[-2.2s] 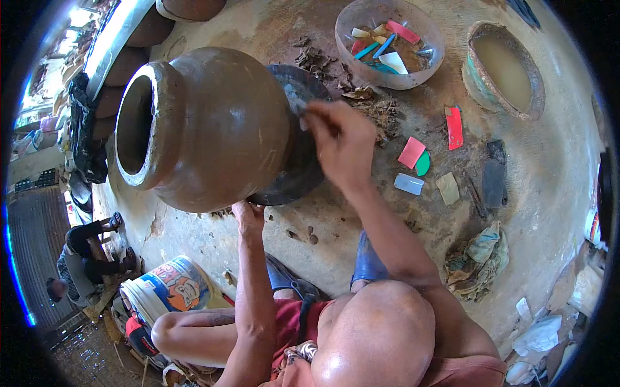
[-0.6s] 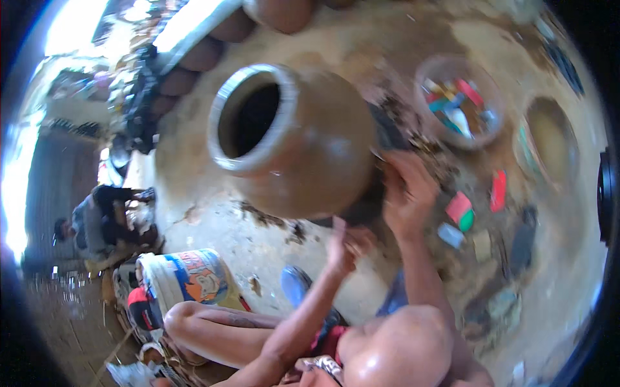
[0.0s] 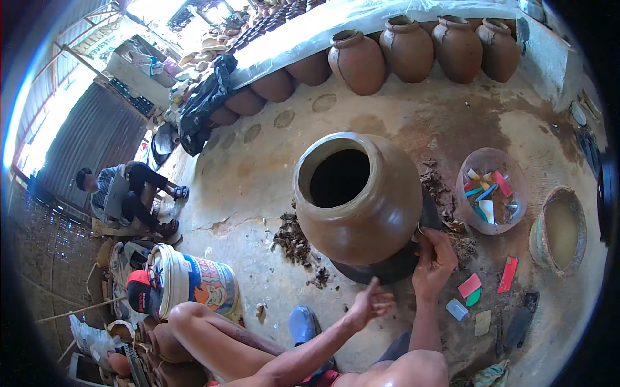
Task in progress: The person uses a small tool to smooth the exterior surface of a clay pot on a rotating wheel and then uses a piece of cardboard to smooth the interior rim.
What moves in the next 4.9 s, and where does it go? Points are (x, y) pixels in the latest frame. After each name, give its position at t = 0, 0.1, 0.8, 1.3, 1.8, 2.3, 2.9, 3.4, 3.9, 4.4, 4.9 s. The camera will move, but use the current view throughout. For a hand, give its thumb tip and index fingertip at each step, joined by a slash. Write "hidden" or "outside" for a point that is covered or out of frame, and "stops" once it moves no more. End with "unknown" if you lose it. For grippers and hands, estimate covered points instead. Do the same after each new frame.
large wet brown clay pot: (357, 197) (351, 197) (329, 192) (321, 187) (331, 193) (339, 184) (366, 207) (337, 192) (334, 190) (336, 187) (330, 188)
dark round pottery wheel: (399, 253) (394, 254) (386, 238) (377, 236) (385, 243) (390, 251) (381, 261) (389, 258) (385, 248) (387, 246) (401, 227)
small translucent plastic scraper: (420, 229) (414, 230) (409, 231) (399, 227) (406, 234) (407, 228) (426, 227) (412, 230) (409, 223) (407, 222) (391, 242)
left hand: (367, 273)/(383, 291) (345, 265)/(359, 275) (345, 265)/(356, 271) (344, 268)/(356, 273) (360, 277)/(372, 285) (356, 269)/(367, 285) (370, 269)/(382, 286) (355, 273)/(370, 281) (363, 276)/(373, 282) (358, 270)/(365, 277) (328, 238)/(330, 236)
right hand: (427, 237)/(423, 232) (421, 240)/(418, 232) (414, 243)/(418, 234) (404, 241)/(406, 232) (411, 247)/(413, 238) (412, 246)/(412, 235) (425, 241)/(425, 234) (419, 244)/(416, 236) (415, 239)/(415, 228) (416, 236)/(418, 226) (397, 258)/(397, 249)

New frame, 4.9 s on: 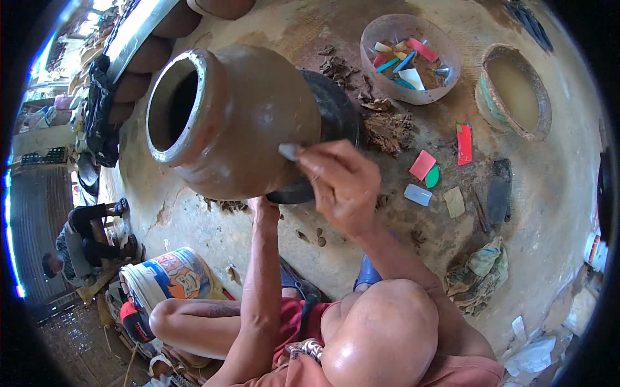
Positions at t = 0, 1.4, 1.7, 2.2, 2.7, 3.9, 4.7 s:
dark round pottery wheel: (327, 128) (314, 160) (315, 159) (317, 165) (315, 172) (321, 171) (309, 179)
small translucent plastic scraper: (291, 151) (300, 94) (306, 116) (299, 127) (295, 131) (288, 126) (271, 144)
left hand: (255, 171)/(258, 167) (248, 172)/(249, 165) (317, 197)/(335, 201) (318, 194)/(332, 194) (309, 192)/(329, 192) (268, 181)/(289, 177) (296, 185)/(315, 179)
right hand: (309, 165)/(300, 156) (321, 100)/(316, 90) (325, 125)/(318, 116) (319, 135)/(313, 125) (315, 140)/(306, 129) (308, 135)/(301, 124) (292, 151)/(284, 140)

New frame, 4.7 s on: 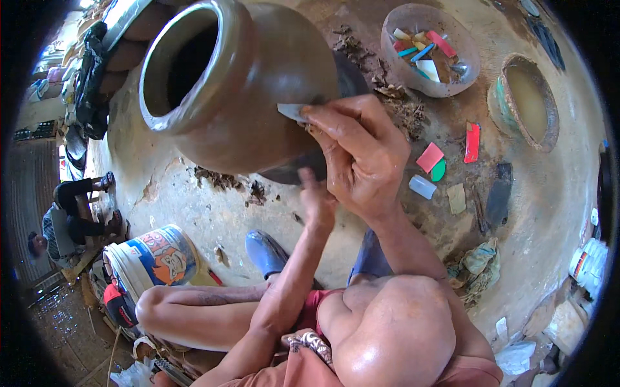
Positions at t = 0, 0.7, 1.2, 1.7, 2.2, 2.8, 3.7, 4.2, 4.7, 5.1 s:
large wet brown clay pot: (240, 85) (253, 79) (257, 83) (256, 86) (246, 84) (248, 84) (237, 85) (234, 92) (221, 92) (232, 95)
dark round pottery wheel: (310, 159) (326, 151) (328, 153) (329, 157) (356, 88) (345, 122) (328, 127) (321, 125) (309, 122) (317, 124)
small translucent plastic scraper: (293, 112) (315, 77) (298, 79) (294, 78) (264, 121) (413, 101) (346, 77) (344, 91) (334, 89) (342, 100)
left hand: (297, 164)/(316, 160) (303, 163)/(328, 163) (314, 166)/(332, 170) (332, 169)/(354, 175) (256, 155)/(269, 150) (270, 166)/(284, 165) (282, 166)/(303, 167) (279, 164)/(296, 168) (254, 159)/(268, 157) (285, 167)/(301, 173)
right hand: (315, 124)/(311, 109) (342, 93)/(332, 77) (330, 88)/(316, 73) (329, 88)/(311, 76) (304, 137)/(279, 120) (425, 109)/(423, 102) (363, 94)/(359, 82) (360, 109)/(355, 98) (352, 107)/(346, 96) (356, 119)/(351, 108)

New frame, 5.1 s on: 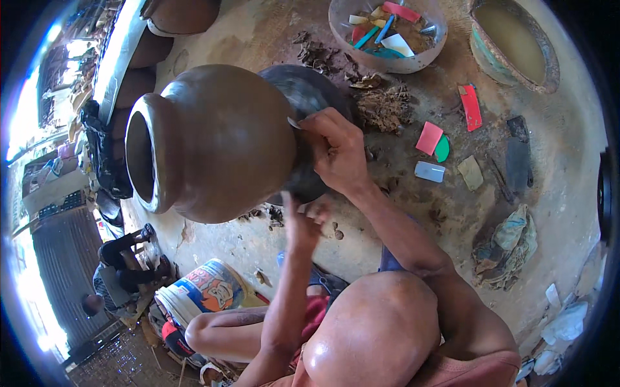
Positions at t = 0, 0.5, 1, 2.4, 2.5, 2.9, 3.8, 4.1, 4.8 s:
large wet brown clay pot: (213, 143) (209, 146) (202, 151) (191, 158) (180, 165) (191, 157) (194, 158) stops
dark round pottery wheel: (301, 140) (299, 142) (290, 141) (282, 126) (271, 128) (284, 126) (288, 163) (288, 126) (287, 121)
small translucent plastic scraper: (294, 123) (293, 122) (284, 126) (281, 136) (269, 139) (280, 136) (254, 72) (256, 150) (255, 141)
left hand: (283, 191)/(303, 190) (268, 194)/(287, 190) (253, 197)/(272, 189) (253, 191)/(270, 183) (246, 190)/(262, 180) (256, 201)/(271, 197) (239, 184)/(237, 173) stops
right hand: (315, 134)/(304, 127) (319, 135)/(303, 124) (306, 135)/(295, 127) (309, 147)/(299, 137) (307, 148)/(295, 137) (304, 149)/(292, 137) (274, 83)/(267, 75) (281, 147)/(272, 138) (279, 145)/(269, 135)

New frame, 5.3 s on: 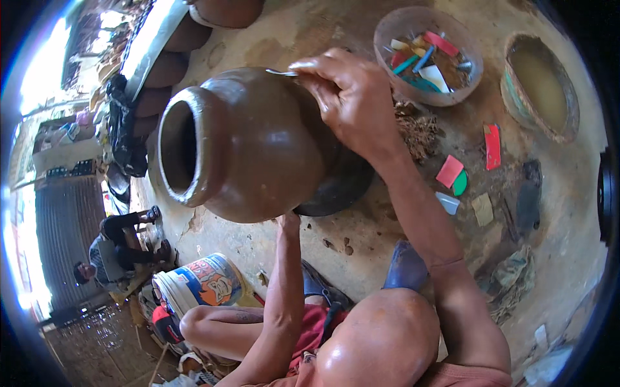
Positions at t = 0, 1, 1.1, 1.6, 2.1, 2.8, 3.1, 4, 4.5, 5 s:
large wet brown clay pot: (247, 145) (263, 140) (265, 140) (262, 140) (260, 139) (266, 134) (265, 135) (263, 136) (262, 136) (267, 135)
dark round pottery wheel: (337, 172) (339, 194) (361, 119) (337, 196) (343, 192) (350, 187) (349, 187) (347, 186) (348, 184) (355, 174)
small translucent plastic scraper: (282, 73) (261, 154) (265, 189) (272, 157) (252, 165) (272, 155) (272, 156) (275, 143) (267, 134) (266, 97)
left hand: (282, 187)/(273, 181) (294, 190)/(285, 188) (295, 190)/(286, 187) (295, 192)/(293, 185) (291, 195)/(294, 191) (289, 197)/(294, 191) (289, 198)/(293, 191) (293, 199)/(299, 194) (296, 199)/(299, 195) (278, 187)/(282, 179)
right hand: (315, 85)/(303, 73) (303, 160)/(275, 149) (310, 188)/(275, 177) (301, 166)/(283, 151) (291, 173)/(270, 157) (313, 163)/(286, 150) (316, 160)/(289, 148) (316, 155)/(295, 143) (315, 150)/(285, 135) (308, 111)/(286, 101)

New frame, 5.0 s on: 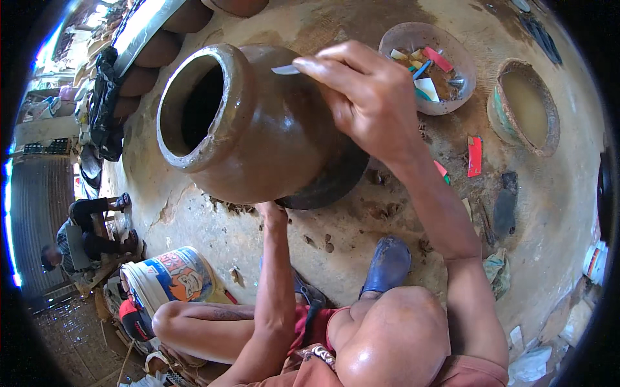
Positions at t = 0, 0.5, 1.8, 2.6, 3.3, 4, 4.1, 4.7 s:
large wet brown clay pot: (250, 124) (246, 126) (208, 131) (214, 138) (206, 141) (218, 136) (214, 135) (210, 129)
dark round pottery wheel: (334, 172) (332, 176) (295, 149) (301, 153) (295, 149) (306, 148) (303, 148) (297, 145)
small translucent plastic scraper: (286, 70) (310, 114) (319, 126) (326, 118) (326, 119) (324, 123) stops
left hand: (256, 179)/(260, 172) (310, 198)/(329, 197) (260, 183)/(270, 180) (287, 200)/(304, 204) (256, 184)/(268, 182) (301, 201)/(319, 206) (280, 194)/(296, 199) (265, 188)/(279, 194)
right hand: (324, 92)/(307, 76) (343, 127)/(322, 113) (346, 145)/(338, 131) (338, 133)/(335, 121) (338, 136)/(334, 125) (334, 142)/(332, 129) stops

